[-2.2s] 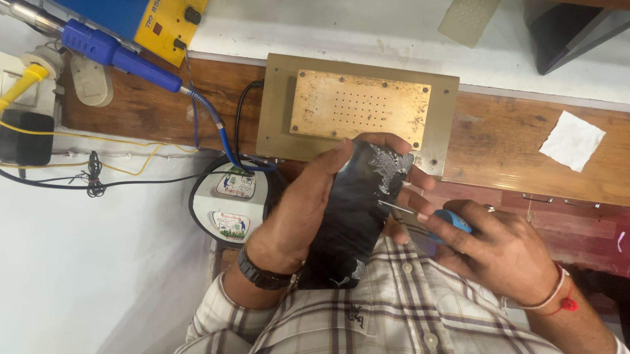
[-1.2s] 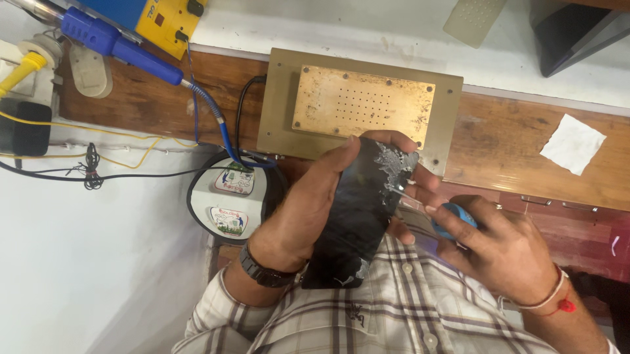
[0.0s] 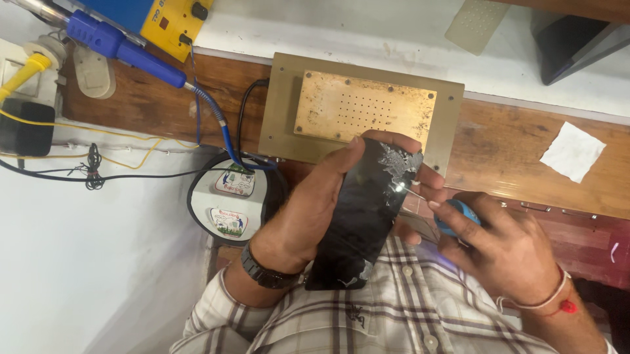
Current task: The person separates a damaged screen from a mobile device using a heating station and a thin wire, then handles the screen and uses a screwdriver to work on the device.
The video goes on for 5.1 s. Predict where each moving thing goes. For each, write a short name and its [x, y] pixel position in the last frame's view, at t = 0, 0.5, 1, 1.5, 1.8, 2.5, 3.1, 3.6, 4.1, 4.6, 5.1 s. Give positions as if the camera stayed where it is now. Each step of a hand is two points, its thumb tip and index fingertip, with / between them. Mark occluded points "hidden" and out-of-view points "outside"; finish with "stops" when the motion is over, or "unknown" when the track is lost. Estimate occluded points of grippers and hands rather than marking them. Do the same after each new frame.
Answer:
black phone screen panel: [362, 214] [362, 216] [363, 217] [362, 217] [362, 217] [362, 219] [364, 219] [363, 218] [365, 214] [367, 203] [365, 199]
blue rotary tool with thin metal shaft: [452, 214] [449, 221] [451, 217] [450, 217] [450, 218] [450, 219] [454, 213] [451, 216] [451, 204] [453, 198] [450, 199]
left hand: [352, 136]/[411, 155] [354, 136]/[418, 154] [357, 136]/[421, 159] [352, 134]/[420, 160] [351, 131]/[420, 162] [351, 132]/[420, 160] [355, 134]/[420, 159] [356, 131]/[420, 161] [353, 128]/[418, 154] [353, 119]/[420, 141] [351, 116]/[418, 137]
right hand: [439, 246]/[434, 204] [439, 249]/[433, 208] [439, 246]/[433, 206] [439, 238]/[434, 201] [439, 240]/[434, 202] [440, 240]/[436, 202] [441, 238]/[439, 199] [436, 241]/[436, 199] [436, 232]/[435, 190] [440, 221]/[435, 178] [439, 221]/[432, 178]

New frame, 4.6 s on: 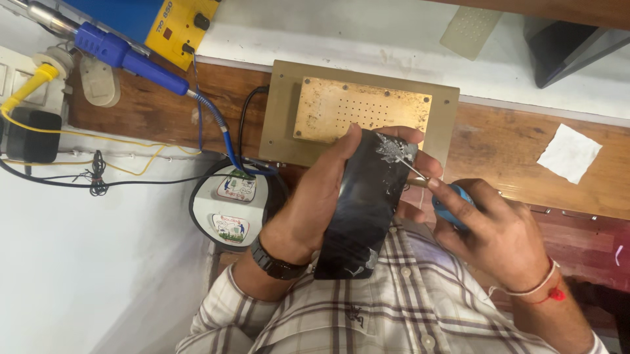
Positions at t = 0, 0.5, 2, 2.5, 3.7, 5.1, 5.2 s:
black phone screen panel: [364, 205] [362, 201] [361, 203] [358, 204] [354, 208] stops
left hand: [349, 123]/[415, 143] [348, 121]/[414, 140] [347, 124]/[412, 139] [344, 123]/[408, 143] [342, 127]/[403, 152] [341, 133]/[404, 151] [341, 132]/[404, 151]

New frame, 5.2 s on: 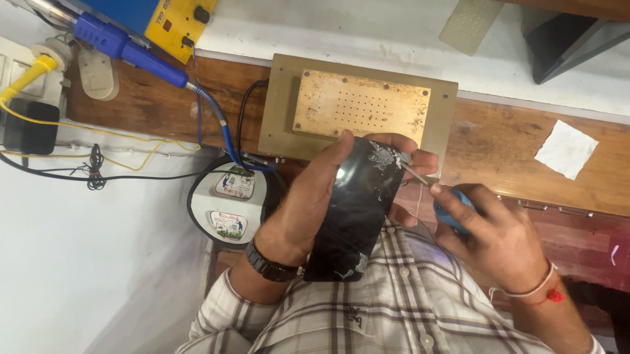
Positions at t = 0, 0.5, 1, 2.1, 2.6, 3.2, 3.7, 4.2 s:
blue rotary tool with thin metal shaft: [451, 205] [458, 199] [457, 205] [462, 199] [464, 200] [463, 202] [466, 198] [458, 201]

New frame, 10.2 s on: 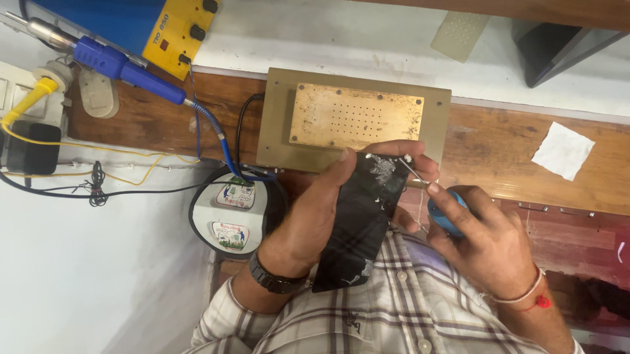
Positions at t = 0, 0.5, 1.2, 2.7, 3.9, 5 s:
black phone screen panel: [358, 222] [359, 223] [361, 222] [368, 223] [370, 222] [370, 214]
blue rotary tool with thin metal shaft: [445, 206] [446, 208] [448, 208] [456, 211] stops
left hand: [345, 145]/[414, 156] [344, 145]/[415, 156] [346, 145]/[417, 155] [349, 145]/[429, 149] [351, 142]/[433, 149] [369, 133]/[435, 158]
right hand: [431, 231]/[430, 185] [430, 230]/[434, 185] [433, 229]/[437, 184] [437, 230]/[448, 187] [445, 230]/[451, 188] [444, 240]/[439, 196]

